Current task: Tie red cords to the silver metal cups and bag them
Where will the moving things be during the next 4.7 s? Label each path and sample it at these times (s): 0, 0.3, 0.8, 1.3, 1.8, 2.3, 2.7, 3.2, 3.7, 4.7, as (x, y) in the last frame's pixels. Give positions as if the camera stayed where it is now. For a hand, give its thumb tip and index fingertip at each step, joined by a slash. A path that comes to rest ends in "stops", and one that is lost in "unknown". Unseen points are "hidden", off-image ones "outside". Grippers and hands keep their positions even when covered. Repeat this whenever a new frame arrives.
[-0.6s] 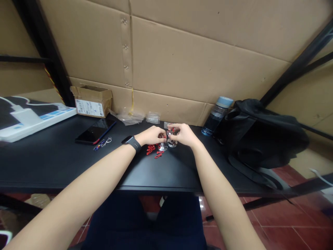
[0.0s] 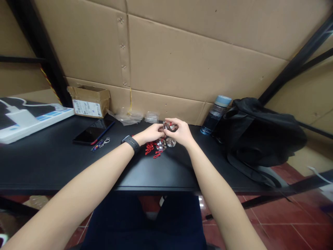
short red cord: hidden hidden hidden (159, 127) (159, 125) (164, 125) stops
left hand: (165, 135)/(169, 132) (163, 134)/(168, 130) (167, 130)/(167, 130) (164, 124)/(164, 124) (163, 124)/(161, 126) (164, 126)/(164, 128) (166, 129)/(165, 130) (166, 130)/(166, 131) (165, 129)/(165, 130) (169, 123)/(164, 127)
right hand: (166, 131)/(164, 121) (165, 131)/(163, 120) (165, 130)/(162, 119) (174, 121)/(167, 119) (172, 121)/(169, 121) (169, 125)/(167, 125) (168, 126)/(166, 126) stops

